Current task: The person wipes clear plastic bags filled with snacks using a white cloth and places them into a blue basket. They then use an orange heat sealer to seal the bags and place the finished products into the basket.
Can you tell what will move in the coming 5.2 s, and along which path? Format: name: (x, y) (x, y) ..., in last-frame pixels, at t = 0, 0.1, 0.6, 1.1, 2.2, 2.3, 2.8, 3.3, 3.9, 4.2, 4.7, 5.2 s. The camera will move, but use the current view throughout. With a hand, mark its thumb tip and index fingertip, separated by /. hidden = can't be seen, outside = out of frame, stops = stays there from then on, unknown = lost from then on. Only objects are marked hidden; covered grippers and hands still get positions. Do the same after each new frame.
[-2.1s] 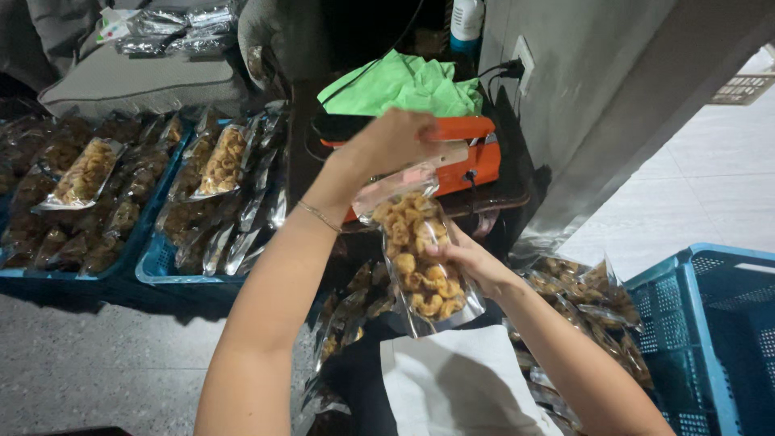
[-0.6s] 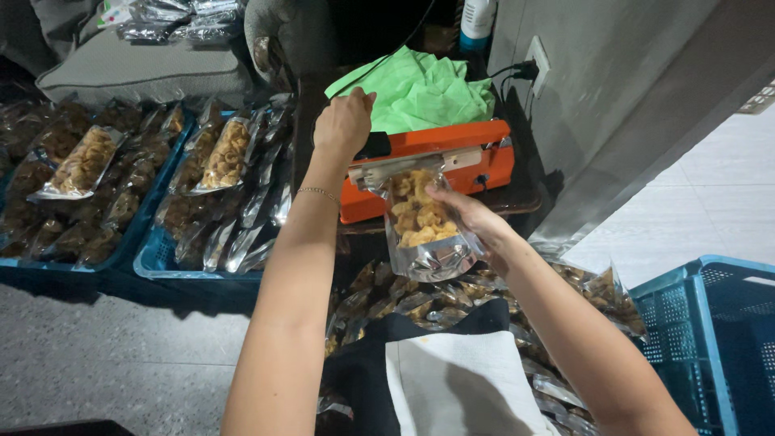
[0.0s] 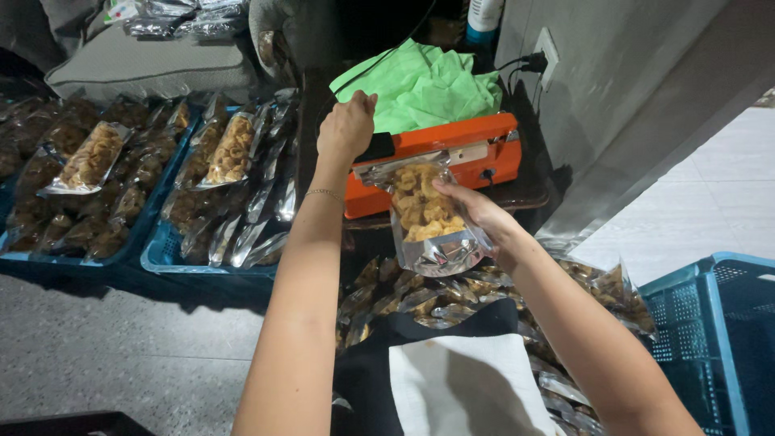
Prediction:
clear bag of curly snacks: (429, 213) (428, 213) (428, 214) (428, 213) (422, 251) (424, 255) (436, 235) (433, 238) (430, 234) (426, 229) stops
orange heat sealer: (432, 162) (431, 162) (428, 165) (428, 165) (424, 164) (424, 164) (424, 164) (416, 166) (419, 167) (423, 172) (423, 172) (434, 178)
left hand: (373, 95)/(364, 107) (372, 94)/(363, 107) (372, 99)/(364, 112) (371, 99)/(362, 112) (439, 142)/(435, 135) (436, 162)/(432, 158) (326, 186)/(323, 188) (327, 196)/(322, 193) (327, 196)/(326, 198) (321, 194)/(316, 196) (385, 58)/(377, 50) (385, 101)/(372, 102)
right hand: (438, 183)/(418, 194) (437, 182)/(418, 193) (436, 183)/(417, 193) (436, 183)/(419, 195) (430, 247)/(425, 212) (430, 249)/(424, 211) (443, 228)/(432, 213) (441, 229)/(432, 213) (441, 223)/(432, 211) (438, 217)/(425, 214) (442, 203)/(421, 208) (437, 197)/(419, 210)

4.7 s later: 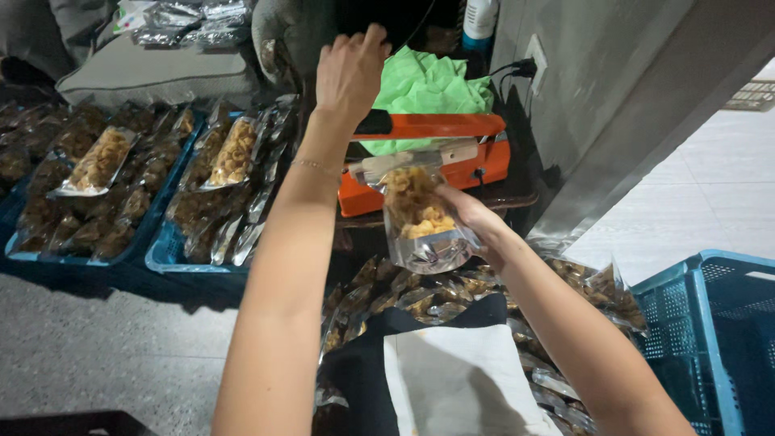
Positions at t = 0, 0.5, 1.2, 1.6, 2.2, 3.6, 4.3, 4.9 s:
clear bag of curly snacks: (420, 213) (423, 209) (426, 207) (424, 206) (424, 206) (442, 263) (485, 269) (647, 281)
blue plastic basket: (719, 348) (719, 348) (719, 348) (719, 348) (719, 348) (719, 348) (719, 348) outside
left hand: (382, 45)/(375, 38) (383, 88)/(370, 90) (377, 91)/(369, 101) (380, 94)/(371, 97) (381, 94)/(375, 100) (474, 166)/(462, 150) (451, 214)/(454, 200) (648, 235)/(649, 235)
right hand: (437, 188)/(417, 194) (432, 181)/(415, 195) (435, 178)/(415, 189) (436, 177)/(415, 188) (434, 177)/(416, 188) (453, 260)/(447, 218) (498, 285)/(503, 234) (654, 365)/(700, 351)

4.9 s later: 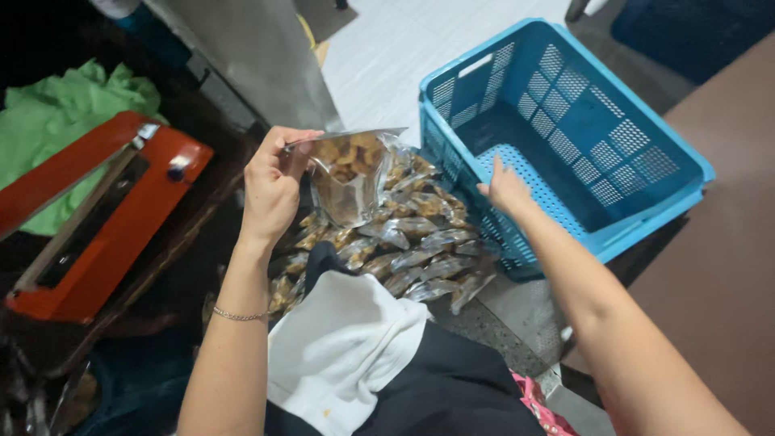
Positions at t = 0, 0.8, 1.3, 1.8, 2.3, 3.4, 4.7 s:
clear bag of curly snacks: (349, 174) (501, 145) (509, 132) hidden hidden hidden hidden
clear bag of round snacks: hidden hidden hidden hidden hidden outside (244, 257)
orange heat sealer: (97, 218) (97, 218) (97, 218) (97, 218) (97, 218) hidden (187, 205)
blue plastic basket: (557, 148) (447, 173) stops
left hand: (311, 142)/(319, 139) (476, 120)/(499, 101) (432, 134)/(426, 109) (387, 171)/(378, 148) (371, 178)/(368, 164) outside (47, 181)/(40, 181)
right hand: (477, 190)/(493, 155) (546, 151)/(558, 91) (516, 121)/(522, 113) (476, 170)/(474, 166) (429, 134)/(428, 125) outside (231, 245)/(231, 237)

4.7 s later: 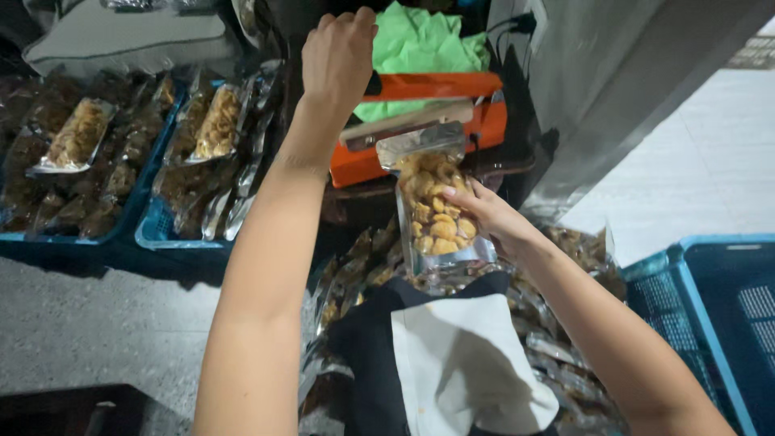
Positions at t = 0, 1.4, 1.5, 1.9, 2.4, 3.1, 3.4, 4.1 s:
clear bag of round snacks: (436, 206) (423, 163) (424, 162) (426, 161) (423, 159) (422, 159) (421, 159) (423, 193)
orange heat sealer: (418, 125) (429, 110) (430, 109) (430, 110) (425, 106) (424, 106) (422, 104) (427, 93)
left hand: (373, 28)/(367, 24) (370, 45)/(361, 56) (372, 44)/(362, 56) (377, 46)/(366, 53) (371, 42)/(362, 50) (367, 40)/(359, 47) (366, 39)/(357, 46) (439, 48)/(435, 35)
right hand: (445, 191)/(434, 180) (433, 130)/(416, 137) (434, 128)/(419, 137) (436, 126)/(419, 135) (431, 124)/(416, 134) (430, 125)/(416, 135) (428, 124)/(416, 135) (435, 191)/(437, 158)

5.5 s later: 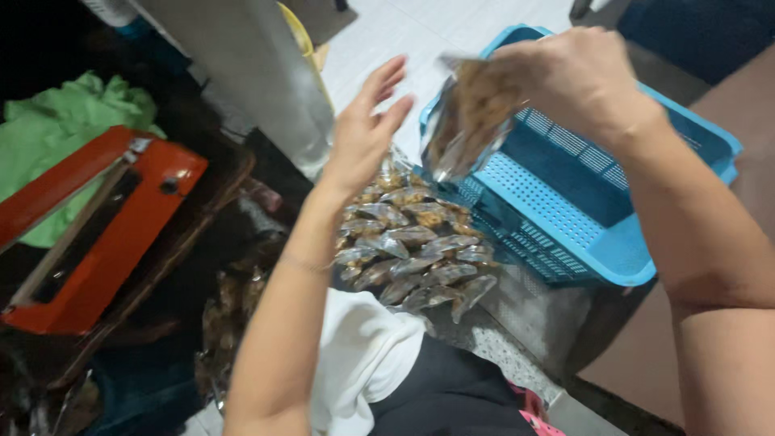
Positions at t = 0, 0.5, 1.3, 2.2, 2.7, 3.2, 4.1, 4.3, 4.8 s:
clear bag of round snacks: (472, 115) (479, 166) hidden hidden hidden hidden hidden hidden hidden
clear bag of chunky snacks: hidden hidden hidden outside outside (178, 375) (174, 262) (168, 265) (166, 263)
orange heat sealer: (94, 226) (94, 226) (94, 226) (94, 226) (94, 226) (94, 226) (153, 215) (146, 214) (143, 213)
left hand: (403, 106)/(396, 68) (149, 357)/(133, 346) (255, 275)/(249, 252) outside outside (52, 363)/(56, 362) (18, 220)/(26, 225) (18, 228)/(29, 234) (28, 238)/(38, 238)
right hand: (515, 83)/(500, 66) (488, 156)/(489, 156) (405, 151)/(406, 130) outside outside (193, 371)/(183, 343) (149, 241)/(172, 255) (141, 242)/(164, 257) (139, 241)/(158, 257)

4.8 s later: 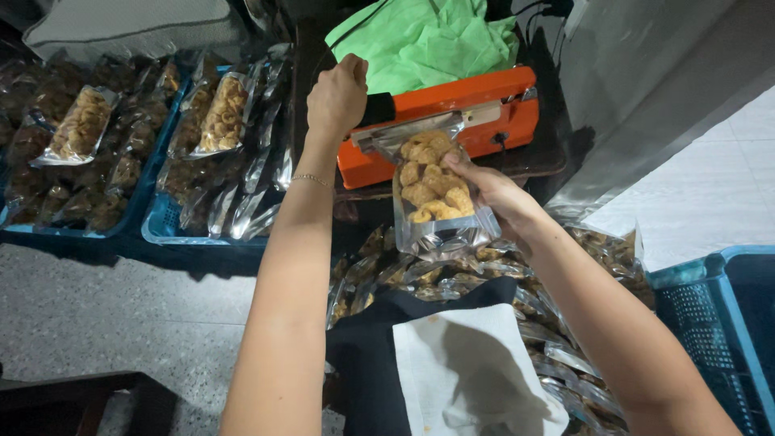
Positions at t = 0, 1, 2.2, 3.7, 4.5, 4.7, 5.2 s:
clear bag of chunky snacks: (436, 185) (436, 186) (433, 185) (742, 322) (667, 333) hidden hidden
orange heat sealer: (438, 122) (437, 124) (437, 119) (402, 92) stops
left hand: (363, 68)/(361, 70) (361, 70)/(363, 69) (360, 65)/(360, 64) (768, 279)/outside (445, 174)/(443, 144) (434, 169)/(429, 140) (400, 200)/(395, 166)
right hand: (453, 158)/(430, 172) (453, 159)/(440, 175) (452, 165)/(440, 176) outside (667, 341)/(672, 340) (661, 347)/(658, 344) (712, 355)/(687, 364)

